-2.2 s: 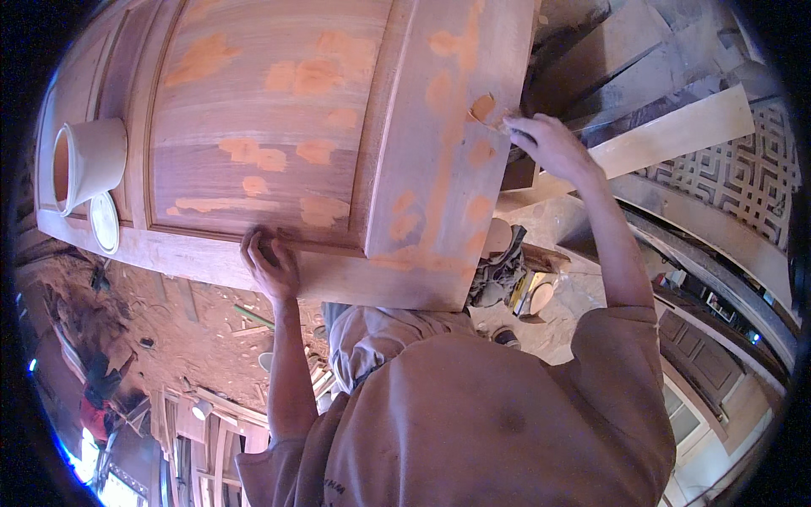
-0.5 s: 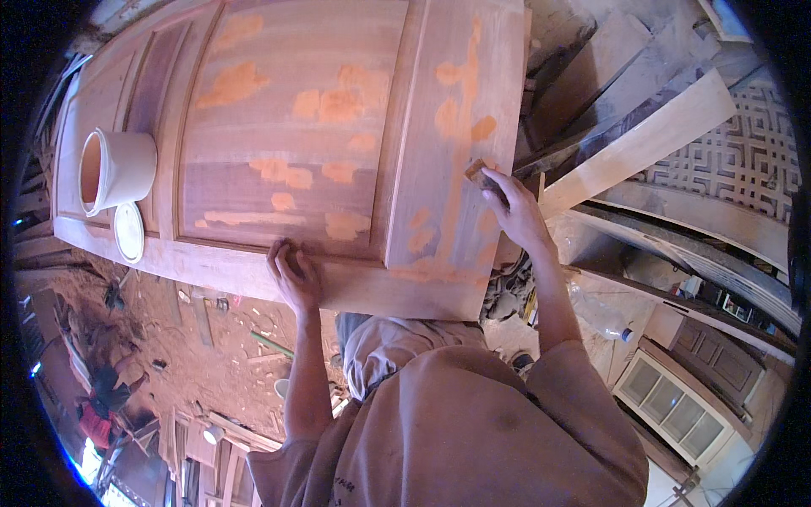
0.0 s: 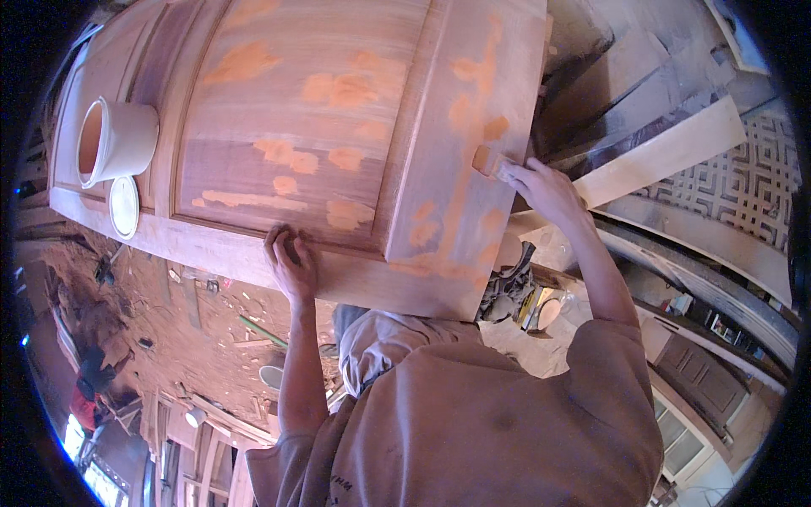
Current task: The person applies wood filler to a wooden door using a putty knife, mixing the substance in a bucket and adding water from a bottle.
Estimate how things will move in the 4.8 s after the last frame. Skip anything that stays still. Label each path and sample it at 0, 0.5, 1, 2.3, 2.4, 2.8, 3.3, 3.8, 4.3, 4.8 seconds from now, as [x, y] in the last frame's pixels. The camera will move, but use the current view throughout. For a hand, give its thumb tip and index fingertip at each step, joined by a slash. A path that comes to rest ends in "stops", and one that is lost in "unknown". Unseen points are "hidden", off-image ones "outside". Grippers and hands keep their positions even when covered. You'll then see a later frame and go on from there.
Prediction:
putty knife with dark handle: [507, 174] [484, 178] [499, 167] [502, 175] [506, 158] [488, 178] [469, 244] [499, 240] [482, 207] [493, 201]
left hand: [300, 238]/[289, 231] [301, 236]/[291, 230] [303, 235]/[292, 229] [303, 236]/[293, 230] [303, 237]/[293, 231] [302, 237]/[294, 231] [302, 237]/[293, 230] [266, 234]/[253, 229] [255, 228]/[238, 225] [260, 226]/[242, 225]
right hand: [512, 181]/[507, 165] [482, 178]/[483, 170] [495, 177]/[493, 153] [483, 166]/[485, 155] [483, 144]/[488, 140] [465, 181]/[472, 183] [480, 223]/[458, 224] [500, 219]/[489, 202] [476, 213]/[474, 186] [480, 200]/[478, 177]

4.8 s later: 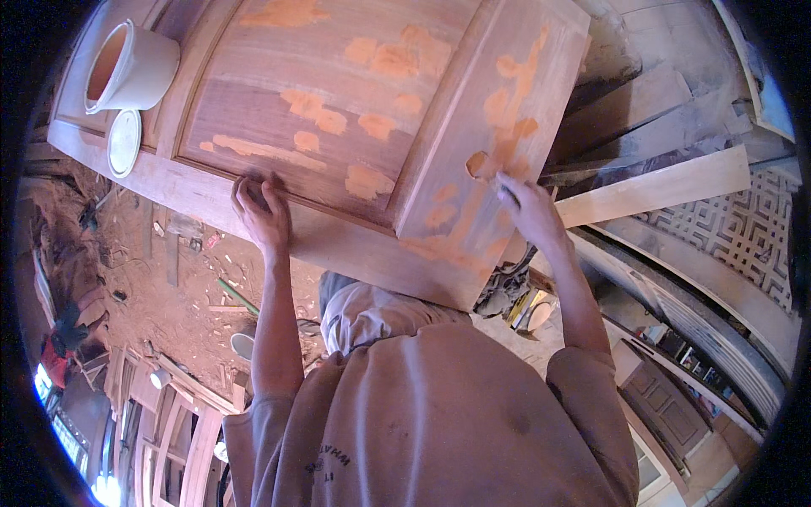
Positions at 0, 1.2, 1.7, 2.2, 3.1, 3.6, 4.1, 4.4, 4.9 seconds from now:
putty knife with dark handle: [509, 195] [513, 156] [481, 204] [504, 156] [468, 186] [491, 202] [459, 191] [456, 244] [466, 211]
right hand: [498, 193]/[498, 170] [498, 152]/[498, 134] [468, 191]/[469, 181] [492, 141]/[493, 139] [461, 190]/[450, 166] [485, 201]/[478, 181] [447, 163]/[455, 156] [441, 221]/[444, 209] [458, 214]/[458, 188]

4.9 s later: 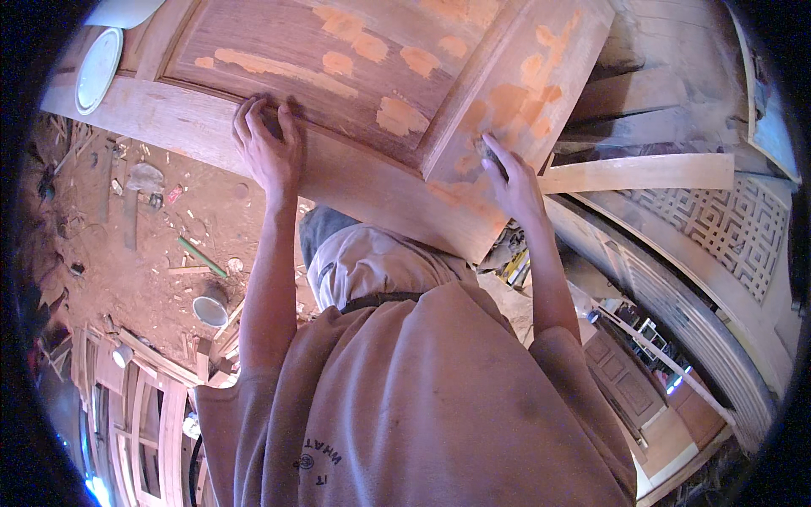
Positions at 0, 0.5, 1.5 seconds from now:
putty knife with dark handle: [494, 162] [507, 159] [477, 194]
right hand: [486, 165]/[487, 139] [499, 151]/[501, 132] [476, 194]/[478, 169]

